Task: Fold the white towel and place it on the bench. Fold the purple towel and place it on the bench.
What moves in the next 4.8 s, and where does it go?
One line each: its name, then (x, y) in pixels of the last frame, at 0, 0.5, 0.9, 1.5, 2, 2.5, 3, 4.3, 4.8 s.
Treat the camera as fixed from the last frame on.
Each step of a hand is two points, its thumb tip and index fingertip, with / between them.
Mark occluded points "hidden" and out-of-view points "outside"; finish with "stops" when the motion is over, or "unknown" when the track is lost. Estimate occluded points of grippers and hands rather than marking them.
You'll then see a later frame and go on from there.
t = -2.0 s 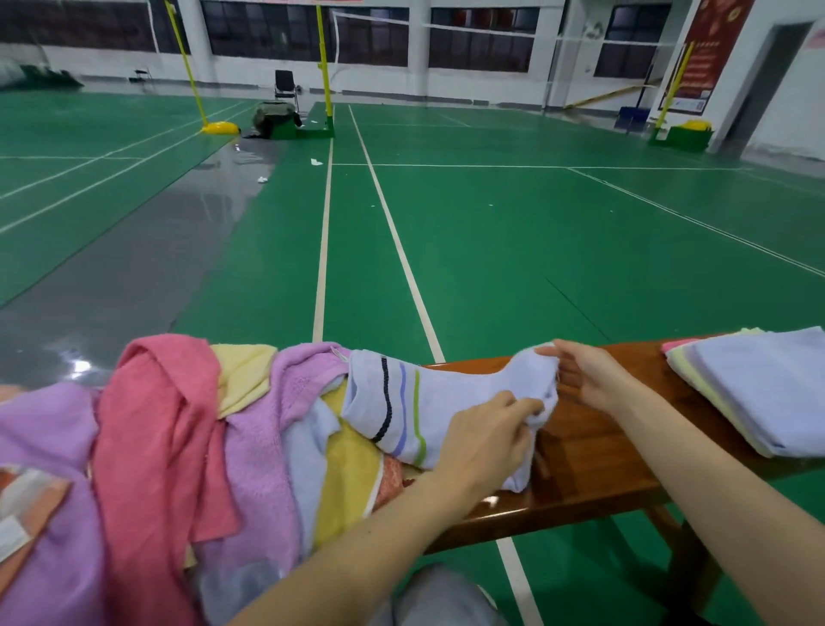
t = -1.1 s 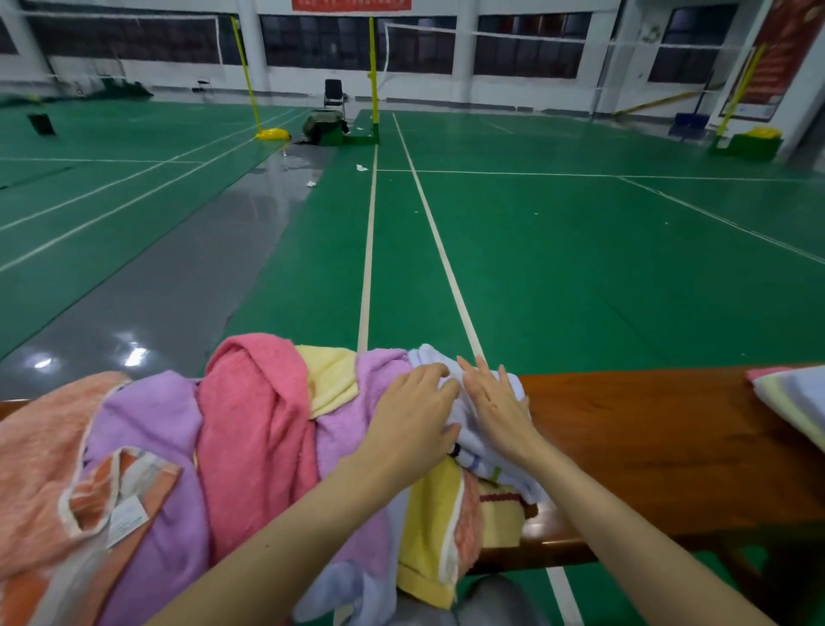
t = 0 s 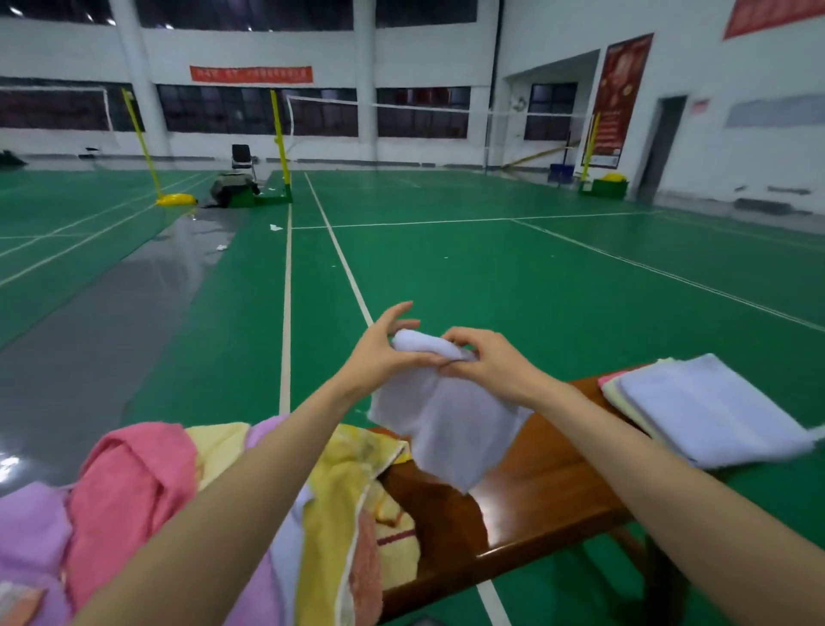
white towel with stripes: (449, 413) (708, 426) outside (771, 382) (725, 402) (595, 408) stops
purple towel: (262, 516) (262, 516) (262, 516) (262, 516) (262, 516) (262, 516) (262, 516) (227, 560) (236, 558)
left hand: (447, 363)/(421, 312) (650, 336)/(647, 335) (746, 321)/(751, 318) (688, 364)/(705, 371) (708, 396)/(702, 382) (428, 388)/(426, 373) (224, 501)/(230, 451) (239, 472)/(258, 471) (237, 486)/(239, 499)
right hand: (436, 371)/(437, 358) (756, 439)/(774, 427) outside (775, 337)/(783, 337) (703, 370)/(701, 363) (491, 380)/(484, 364) (229, 486)/(275, 435) (245, 437)/(254, 461) (257, 431)/(263, 462)

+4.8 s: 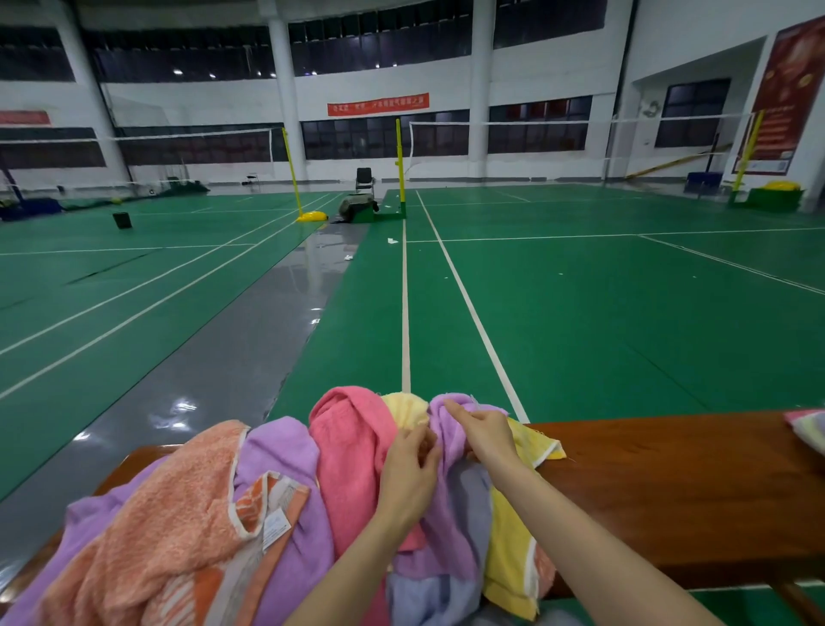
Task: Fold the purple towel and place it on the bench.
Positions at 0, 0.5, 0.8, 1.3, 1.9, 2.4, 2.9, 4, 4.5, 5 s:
purple towel: (445, 497) (439, 492) (437, 424) (507, 399) (525, 436) (527, 419) (545, 393) (495, 364) (486, 378) (491, 398)
left hand: (433, 444)/(438, 455) (435, 431)/(438, 437) (392, 375)/(395, 380) (493, 361)/(463, 278) (511, 337)/(504, 330) (485, 347)/(466, 320) (437, 313)/(424, 300) (383, 286)/(375, 293) (371, 287)/(372, 291) (374, 301)/(384, 278)
right hand: (445, 404)/(448, 431) (435, 412)/(433, 400) (433, 333)/(425, 324) (529, 269)/(502, 262) (533, 318)/(520, 318) (566, 301)/(565, 304) (645, 349)/(604, 334) (622, 253)/(616, 248) (617, 259)/(614, 265) (603, 266)/(602, 273)

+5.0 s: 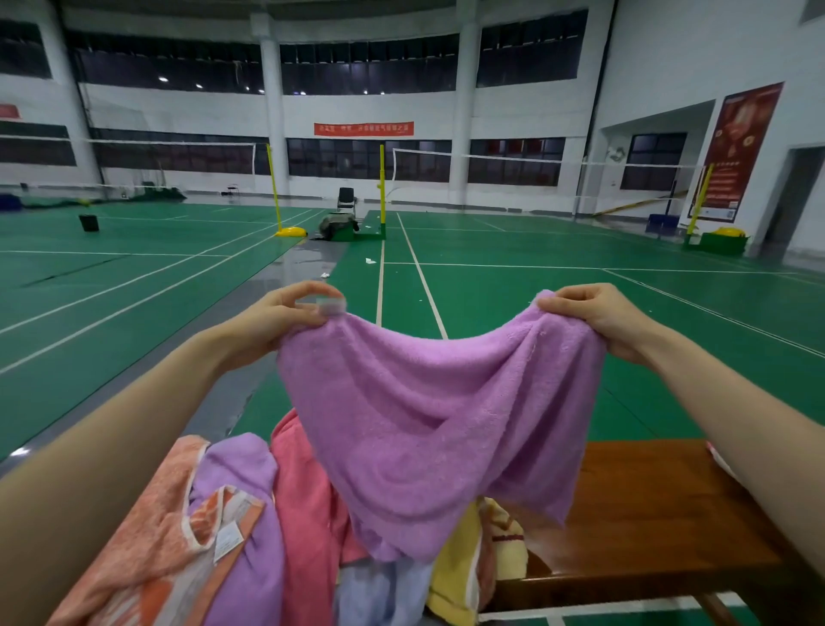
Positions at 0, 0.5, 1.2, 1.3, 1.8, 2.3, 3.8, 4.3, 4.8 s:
purple towel: (438, 419) (454, 452) (450, 456) (445, 457) (413, 437) (394, 438) (386, 356) (380, 388) (400, 344)
left hand: (335, 326)/(346, 307) (473, 335)/(480, 331) (452, 300)/(468, 312) (455, 305)/(468, 317) (415, 283)/(412, 288) (365, 306)/(365, 303) (358, 166)/(374, 164) (282, 201)/(296, 197) (264, 211)/(279, 197)
right hand: (535, 306)/(535, 312) (462, 326)/(460, 326) (475, 317)/(463, 298) (474, 305)/(469, 295) (451, 389)/(450, 385) (459, 288)/(448, 256) (426, 375)/(425, 357) (497, 297)/(528, 315) (529, 209)/(532, 205)

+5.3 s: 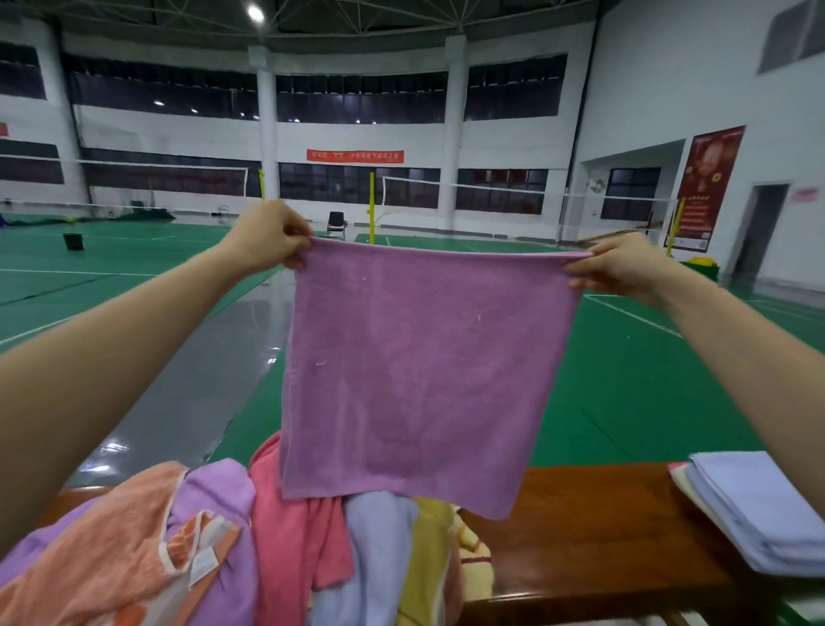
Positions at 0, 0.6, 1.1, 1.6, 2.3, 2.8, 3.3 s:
purple towel: (419, 374) (573, 362) (600, 505) (576, 546) (576, 549) (567, 543) (565, 533)
left hand: (298, 240)/(307, 242) (473, 262)/(474, 255) (472, 471)/(479, 471) (477, 466)/(484, 468) (520, 476)/(531, 471) (665, 625)/(697, 620) (662, 559)/(669, 552)
right hand: (567, 275)/(568, 275) (713, 282)/(721, 274) (763, 546)/(770, 533) (716, 532)/(716, 533) (668, 513)/(680, 534) (675, 525)/(682, 534) (668, 511)/(668, 507)

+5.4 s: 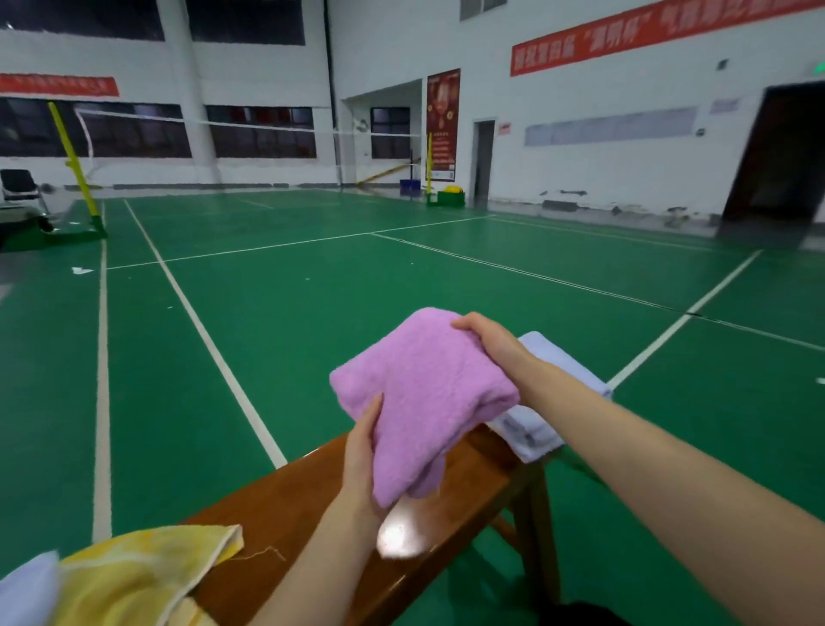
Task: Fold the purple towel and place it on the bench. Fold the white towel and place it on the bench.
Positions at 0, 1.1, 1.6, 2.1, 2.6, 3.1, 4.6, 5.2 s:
purple towel: (423, 394) (524, 374) (518, 376) hidden hidden hidden hidden hidden
plain white towel: (26, 591) (26, 591) (26, 591) (26, 591) (26, 591) outside outside outside
left hand: (383, 395)/(408, 405) (541, 392)/(521, 366) (524, 397)/(508, 369) (205, 590)/(210, 548) outside outside outside outside
right hand: (450, 322)/(459, 335) (532, 375)/(531, 354) (519, 368)/(519, 356) (262, 513)/(263, 491) outside/(88, 599) outside/(82, 603) (56, 238)/(12, 265) (152, 246)/(162, 207)

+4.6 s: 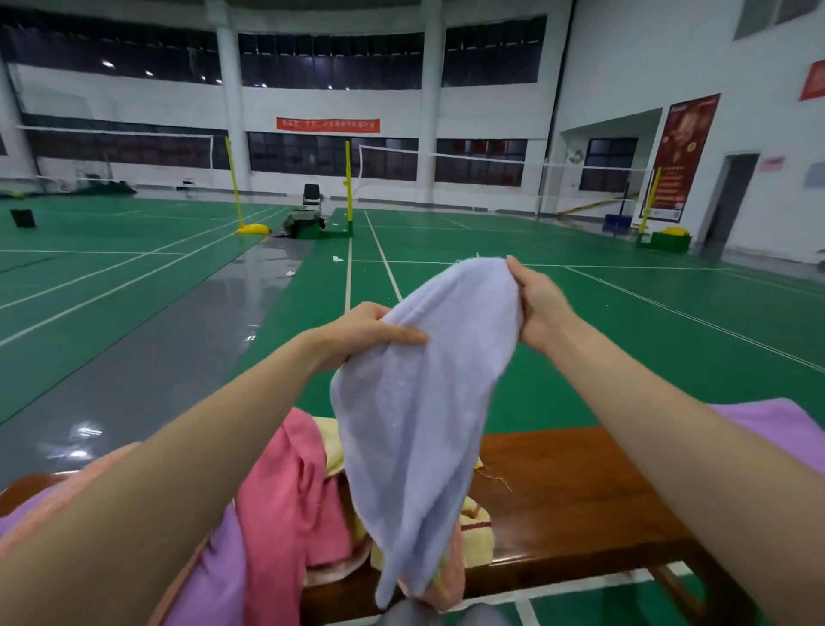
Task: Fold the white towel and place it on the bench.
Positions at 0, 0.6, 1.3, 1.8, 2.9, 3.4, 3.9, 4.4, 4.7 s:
plain white towel: (425, 413) (454, 415) (462, 439) (444, 384) (505, 331) (505, 425) (452, 364) (436, 353) (461, 378)
left hand: (425, 342)/(419, 343) (455, 328)/(459, 311) (479, 328)/(487, 337) (446, 220)/(449, 223) (452, 295)/(460, 258) (506, 286)/(512, 286) (459, 225)/(460, 221) (388, 261)/(364, 253) (332, 318)/(325, 293)
right hand: (499, 258)/(477, 268) (547, 270)/(565, 253) (503, 283)/(506, 255) (543, 259)/(532, 237) (514, 213)/(499, 212) (501, 256)/(495, 247) (478, 346)/(477, 349) (493, 326)/(513, 349) (543, 384)/(553, 379)

